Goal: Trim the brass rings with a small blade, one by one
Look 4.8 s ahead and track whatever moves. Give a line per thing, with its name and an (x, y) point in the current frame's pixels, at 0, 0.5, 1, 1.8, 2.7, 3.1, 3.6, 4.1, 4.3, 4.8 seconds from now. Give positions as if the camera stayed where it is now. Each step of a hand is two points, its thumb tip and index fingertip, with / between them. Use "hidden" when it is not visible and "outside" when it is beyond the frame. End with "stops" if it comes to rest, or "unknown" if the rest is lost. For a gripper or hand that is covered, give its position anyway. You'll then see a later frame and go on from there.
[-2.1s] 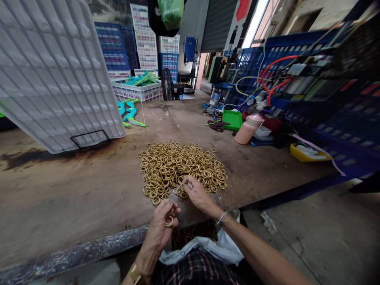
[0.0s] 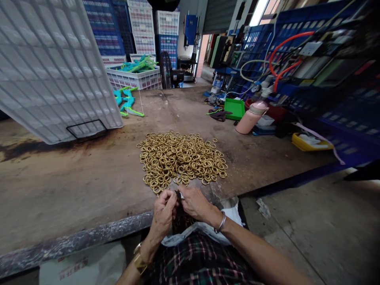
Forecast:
small trimming blade: (180, 196) (186, 190) (188, 179) (192, 188) (197, 201) (191, 206) (190, 205) (192, 188) (187, 185) (196, 185)
brass ring: (176, 195) (183, 205) (169, 208) hidden hidden hidden hidden hidden hidden hidden
brass ring: hidden hidden hidden (184, 198) (193, 204) (191, 205) (190, 204) (196, 217) hidden hidden
left hand: (176, 193)/(175, 202) (180, 204)/(178, 214) (171, 194)/(173, 196) (183, 199)/(184, 195) (193, 203)/(190, 207) (193, 204)/(189, 209) (193, 204)/(189, 209) (195, 215)/(192, 222) (187, 207)/(187, 214) (178, 200)/(177, 204)
right hand: (183, 198)/(179, 197) (189, 193)/(184, 190) (188, 180)/(185, 177) (184, 192)/(184, 193) (194, 202)/(192, 204) (194, 208)/(189, 205) (193, 207)/(188, 204) (196, 193)/(191, 188) (191, 188)/(187, 181) (190, 183)/(188, 186)

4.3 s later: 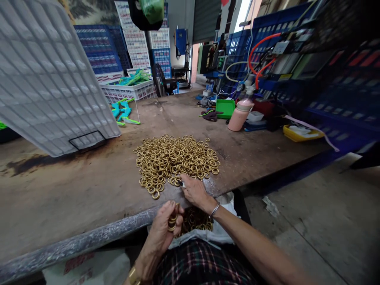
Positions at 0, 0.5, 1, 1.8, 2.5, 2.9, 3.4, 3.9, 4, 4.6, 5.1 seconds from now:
small trimming blade: (182, 184) (188, 183) (187, 190) (186, 190) (180, 201) (179, 201) (182, 185) (180, 186) (181, 185) (185, 192) (189, 192)
brass ring: hidden (183, 180) (177, 196) (176, 199) (175, 200) (174, 201) (172, 204) hidden hidden hidden hidden
left hand: (177, 202)/(178, 210) (169, 197)/(169, 202) (174, 195)/(173, 198) (176, 199)/(175, 205) (175, 198)/(174, 205) (174, 198)/(173, 207) (172, 197)/(173, 206) (168, 198)/(169, 201) (170, 198)/(169, 200) (175, 197)/(176, 200) (178, 202)/(178, 205)
right hand: (186, 187)/(181, 180) (183, 182)/(181, 185) (179, 194)/(180, 200) (180, 193)/(177, 196) (185, 205)/(178, 201) (184, 205)/(178, 202) (183, 187)/(182, 181) (185, 187)/(181, 182) (185, 188)/(180, 183) (179, 196)/(180, 197) (179, 197)/(182, 202)

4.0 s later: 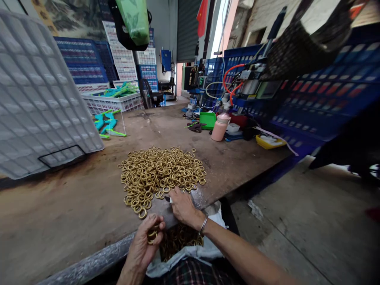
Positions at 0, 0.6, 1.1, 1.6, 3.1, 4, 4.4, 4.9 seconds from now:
small trimming blade: (169, 199) (173, 208) (177, 208) (187, 203) (189, 212) (194, 189) (188, 189) (195, 194)
brass ring: hidden (163, 215) (167, 220) (177, 212) (188, 207) (188, 234) hidden hidden
left hand: (157, 216)/(157, 219) (162, 214)/(164, 217) (165, 220)/(166, 223) (179, 213)/(179, 221) (188, 208)/(186, 213) (189, 226)/(187, 239) (175, 232)/(173, 236) (171, 234)/(171, 234)
right hand: (173, 202)/(168, 198) (166, 213)/(168, 213) (166, 214)/(170, 219) (178, 211)/(177, 211) (194, 216)/(186, 214) (194, 192)/(190, 186) (190, 192)/(187, 188) (190, 191)/(188, 192)

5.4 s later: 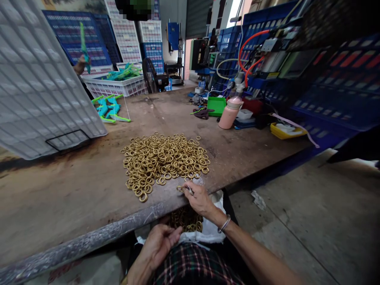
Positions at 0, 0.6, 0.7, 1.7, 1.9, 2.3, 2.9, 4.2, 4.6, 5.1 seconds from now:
small trimming blade: (190, 190) (180, 204) (180, 203) (178, 199) (174, 206) (174, 201) (161, 185) (172, 189) (167, 200) (165, 193)
brass ring: (180, 188) (172, 202) (171, 203) (168, 204) (169, 205) (170, 208) (154, 206) hidden hidden hidden
brass ring: hidden hidden hidden hidden hidden hidden hidden (163, 196) (161, 198) (158, 204)
left hand: (174, 229)/(171, 219) (169, 200)/(169, 202) (169, 200)/(169, 205) (168, 205)/(169, 211) (168, 204)/(169, 212) (171, 210)/(171, 219) (153, 202)/(154, 202) (161, 197)/(162, 204) (160, 196)/(161, 203) (158, 202)/(158, 212)
right hand: (184, 189)/(182, 192) (178, 207)/(174, 208) (174, 204)/(173, 209) (176, 202)/(173, 205) (178, 210)/(172, 208) (178, 206)/(173, 203) (166, 185)/(163, 182) (166, 190)/(165, 196) (170, 204)/(165, 203) (170, 195)/(166, 192)

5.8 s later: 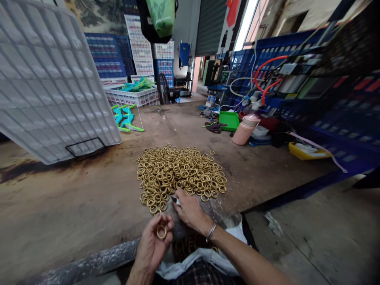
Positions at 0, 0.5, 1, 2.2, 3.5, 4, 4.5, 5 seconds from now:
small trimming blade: (176, 201) (188, 199) (185, 203) (172, 198) (187, 206) (188, 205) (182, 214) (175, 201)
brass ring: hidden (180, 212) (177, 212) (152, 225) hidden hidden hidden hidden
brass ring: hidden hidden hidden hidden (178, 213) (179, 214) (177, 215) (172, 219)
left hand: (163, 214)/(164, 216) (180, 214)/(181, 212) (175, 210)/(177, 220) (154, 216)/(155, 223) (179, 213)/(179, 218) (179, 215)/(178, 221) (177, 212)/(176, 221) (173, 216)/(175, 226)
right hand: (178, 203)/(176, 199) (180, 207)/(180, 208) (177, 205)/(181, 214) (171, 199)/(171, 196) (180, 208)/(182, 215) (180, 205)/(181, 214) (185, 219)/(179, 218) (176, 206)/(173, 203)

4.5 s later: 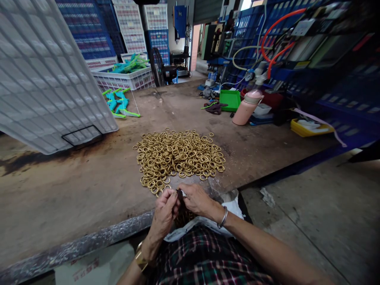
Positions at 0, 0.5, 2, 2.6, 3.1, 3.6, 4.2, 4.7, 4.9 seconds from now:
small trimming blade: (182, 193) (175, 182) hidden (182, 188) (178, 193) (170, 187) (178, 189) (186, 191) (187, 192)
brass ring: hidden hidden (176, 190) (175, 190) (173, 192) (151, 204) hidden hidden hidden
brass ring: hidden hidden hidden hidden hidden hidden (171, 191) (176, 196) (178, 199)
left hand: (176, 191)/(176, 199) (172, 194)/(175, 203) (175, 190)/(177, 193) (174, 189)/(174, 195) (173, 190)/(172, 198) (151, 199)/(154, 205) (162, 196)/(162, 197) (175, 199)/(176, 203) (178, 200)/(179, 205)
right hand: (185, 197)/(180, 196) (176, 187)/(174, 184) unknown

